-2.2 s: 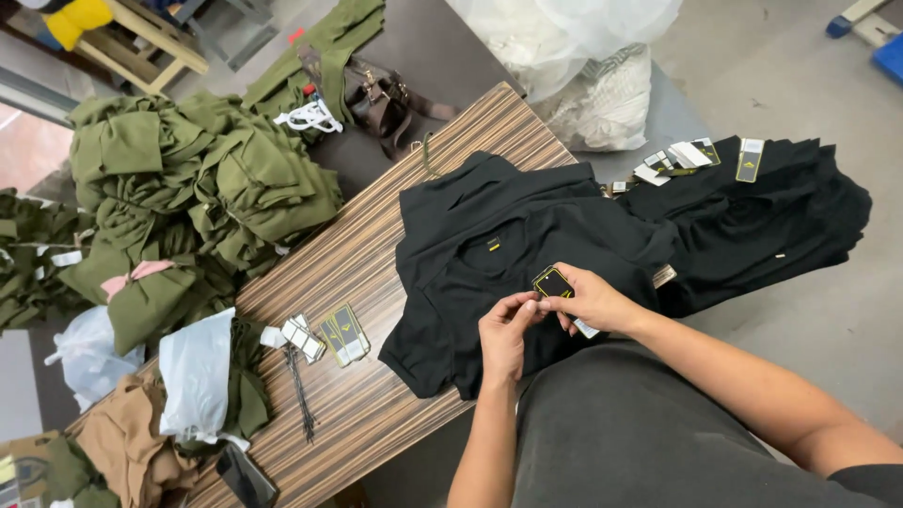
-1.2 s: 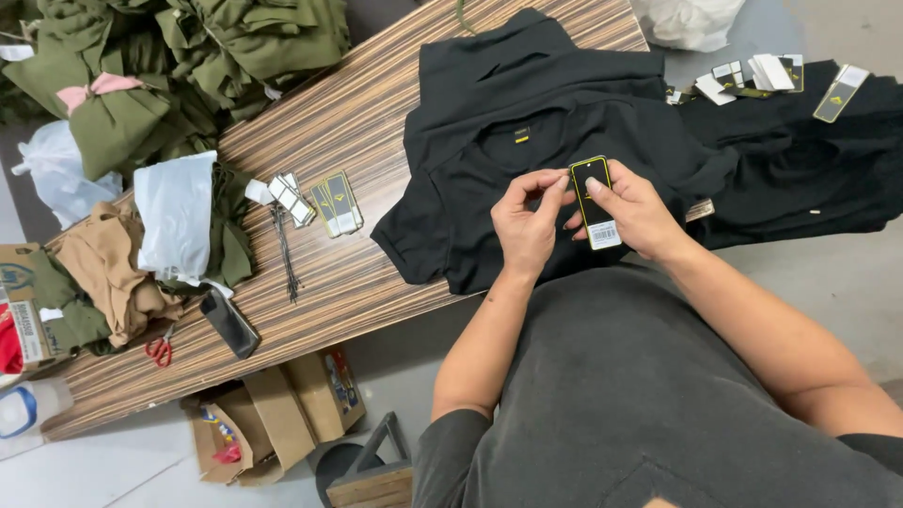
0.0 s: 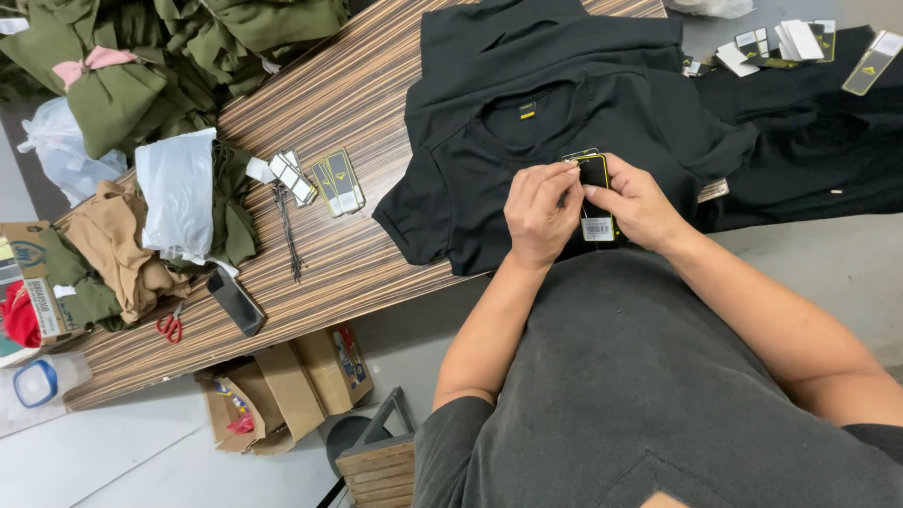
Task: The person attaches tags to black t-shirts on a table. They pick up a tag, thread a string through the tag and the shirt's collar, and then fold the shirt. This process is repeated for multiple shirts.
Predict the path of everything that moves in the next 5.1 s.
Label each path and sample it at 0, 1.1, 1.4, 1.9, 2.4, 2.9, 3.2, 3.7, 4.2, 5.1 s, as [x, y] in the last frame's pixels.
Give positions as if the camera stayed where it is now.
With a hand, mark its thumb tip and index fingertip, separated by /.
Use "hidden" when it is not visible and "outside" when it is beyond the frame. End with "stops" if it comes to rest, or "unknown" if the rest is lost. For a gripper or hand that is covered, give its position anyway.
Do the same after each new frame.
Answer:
black and yellow hang tags: [595, 196] [592, 213] [589, 213] [588, 211] [592, 203] [588, 214] [588, 216] [584, 219] stops
thin black tag string: hidden [575, 246] [580, 288] hidden hidden hidden [575, 263] [592, 295] [580, 295] [568, 297]
left hand: [574, 171]/[575, 172] [564, 183]/[567, 189] [570, 187]/[572, 194] [567, 187]/[568, 193] [554, 184]/[548, 187] [564, 202]/[561, 205] [562, 207]/[563, 210] [564, 209]/[565, 215] [565, 210]/[570, 209] [556, 206]/[551, 210]
right hand: [583, 187]/[574, 170] [597, 187]/[568, 160] [594, 180]/[570, 153] [586, 191]/[578, 171] [604, 172]/[596, 154] [594, 183]/[579, 176] [596, 189]/[583, 176] [589, 206]/[587, 189] stops

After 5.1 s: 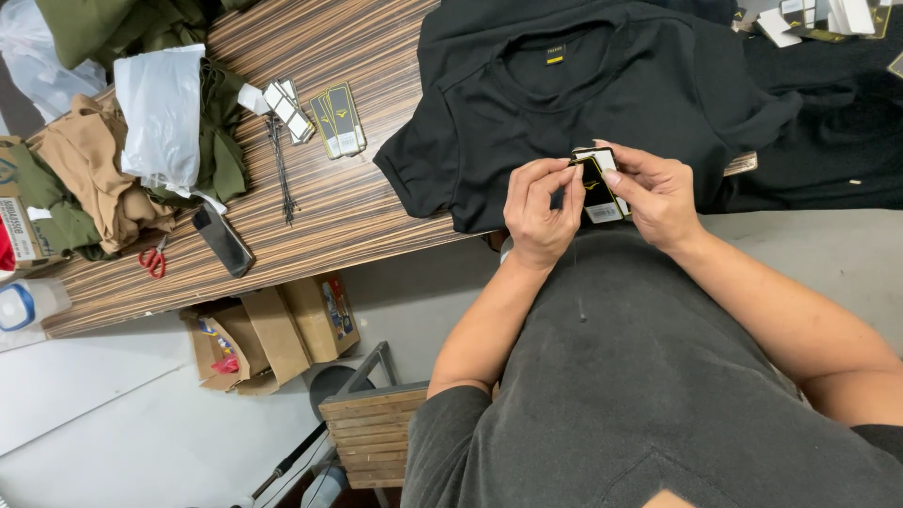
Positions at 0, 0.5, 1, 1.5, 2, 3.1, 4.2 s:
black and yellow hang tags: [598, 186] [601, 189] [606, 181] [596, 183] [605, 198] [594, 187] [572, 115]
thin black tag string: [577, 264] [565, 269] [612, 253] [576, 230] [581, 254] [587, 140] hidden
left hand: [576, 165]/[571, 169] [588, 167]/[584, 166] [569, 171]/[582, 155] [580, 165]/[562, 149] [580, 169]/[576, 166] [587, 157]/[570, 154] [545, 168]/[567, 156]
right hand: [606, 173]/[603, 147] [605, 174]/[607, 146] [611, 162]/[621, 132] [596, 169]/[605, 141] [607, 150]/[604, 133] [600, 153]/[587, 146] [585, 60]/[584, 72]

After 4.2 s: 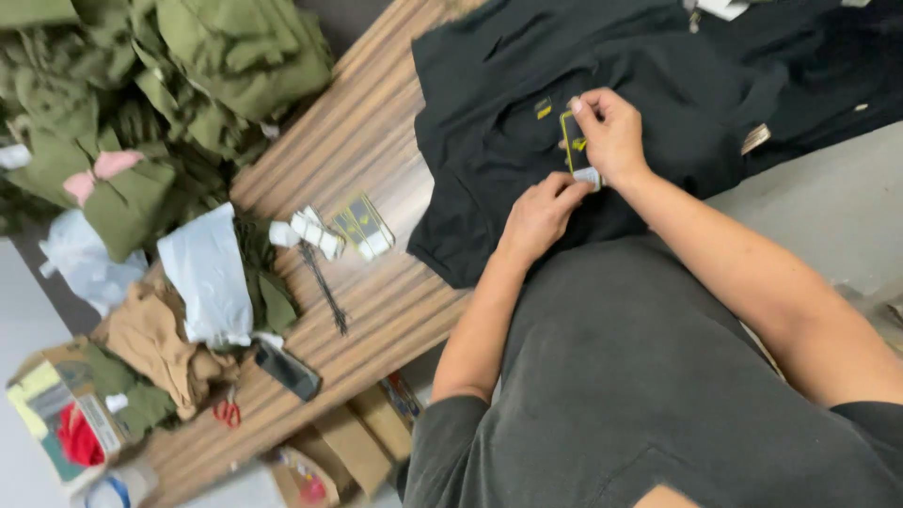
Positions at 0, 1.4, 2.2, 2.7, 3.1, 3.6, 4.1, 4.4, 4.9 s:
black and yellow hang tags: [578, 148] [575, 173] [555, 175] [558, 178] [558, 176] [559, 175] [558, 168] stops
left hand: [570, 202]/[588, 184] [534, 118]/[528, 124] [532, 122]/[525, 127] [533, 125]/[527, 132] [534, 126]/[528, 133] [528, 131]/[528, 129] [518, 134]/[522, 135] [514, 130]/[519, 132] [512, 134]/[518, 141]
right hand: [574, 100]/[576, 110] [554, 129]/[555, 129] [555, 126]/[558, 125] [550, 123]/[562, 126] [545, 117]/[552, 119] [548, 116]/[557, 121] [546, 105]/[561, 115] [541, 104]/[558, 117] [542, 98]/[561, 110]

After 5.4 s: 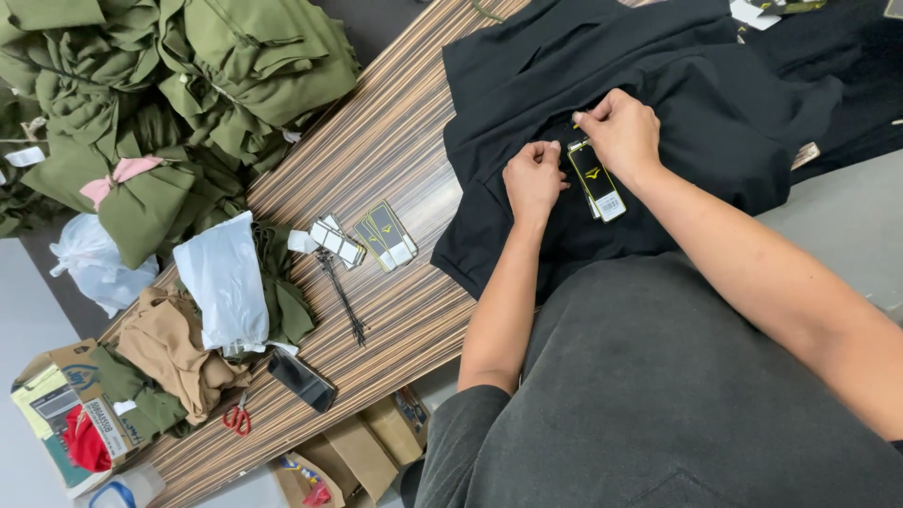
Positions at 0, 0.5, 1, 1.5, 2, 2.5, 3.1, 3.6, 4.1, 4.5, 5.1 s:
black and yellow hang tags: [595, 179] [593, 180] [592, 190] [601, 191] [601, 191] stops
left hand: [554, 143]/[561, 156] [551, 144]/[556, 152] [545, 151]/[548, 155] [550, 148]/[554, 152] [578, 124]/[573, 127] [572, 129]/[567, 130] [567, 133]/[563, 133] [567, 139]/[565, 139] [557, 144]/[559, 142] stops
right hand: [577, 111]/[595, 125] [580, 112]/[599, 124] [572, 128]/[584, 127] [584, 119]/[596, 129] [588, 126]/[601, 132] [597, 125]/[589, 130] [574, 132]/[582, 133] [573, 132]/[586, 125] [576, 124]/[583, 131] [567, 135]/[582, 127] [574, 128]/[580, 135]

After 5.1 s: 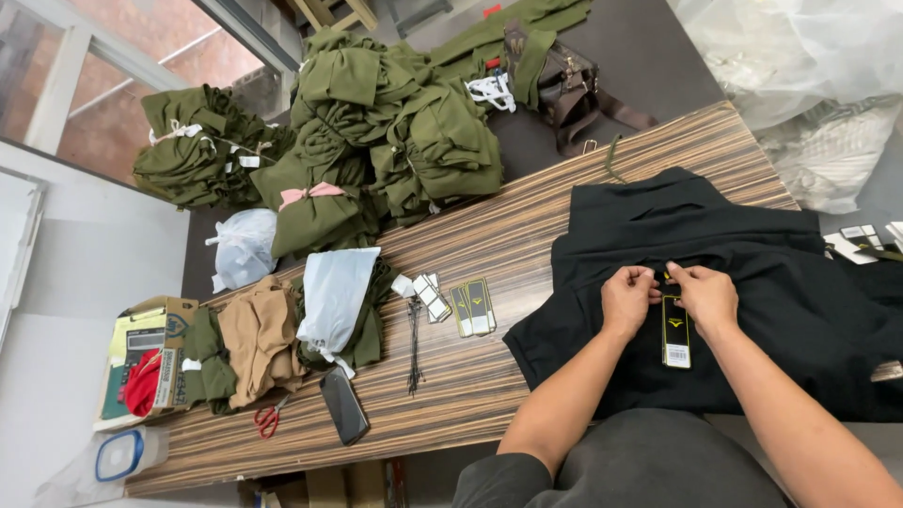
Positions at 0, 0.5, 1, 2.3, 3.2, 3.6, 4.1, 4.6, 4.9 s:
left hand: [650, 272]/[651, 273] [654, 270]/[653, 268] [657, 274]/[655, 275] [653, 279]/[658, 269] [690, 269]/[691, 264] [693, 268]/[692, 265] [690, 272]/[691, 268] [692, 277]/[684, 276] [692, 274]/[685, 282]
right hand: [666, 267]/[670, 276] [662, 259]/[664, 270] [675, 255]/[672, 269] [664, 266]/[669, 274] [678, 277]/[676, 275] [696, 278]/[683, 275] [689, 279]/[689, 280] [690, 283]/[699, 277] [690, 287]/[699, 271]

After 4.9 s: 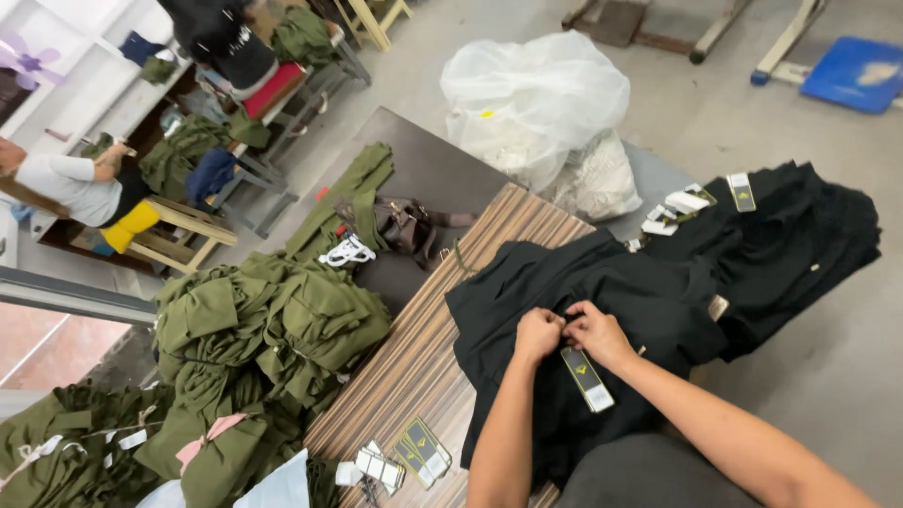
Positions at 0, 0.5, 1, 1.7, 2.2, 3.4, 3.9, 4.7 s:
black and yellow hang tags: [586, 377] [586, 377] [586, 377] [586, 377] [586, 377] [741, 312] [727, 247] [713, 183]
black t-shirt: [593, 360] [593, 360] [593, 360] [600, 357] [584, 349] [769, 292] outside [773, 228]
left hand: [564, 320]/[564, 328] [559, 318]/[557, 321] [569, 322]/[563, 316] [545, 446]/[504, 465] [537, 466]/[542, 469] [763, 388]/[744, 398] [787, 237]/[712, 248] [743, 327]/[704, 337]
right hand: [568, 331]/[566, 315] [566, 319]/[562, 317] [574, 322]/[568, 320] [690, 308]/[715, 289] [670, 321]/[687, 314] [804, 221]/[814, 227] outside outside

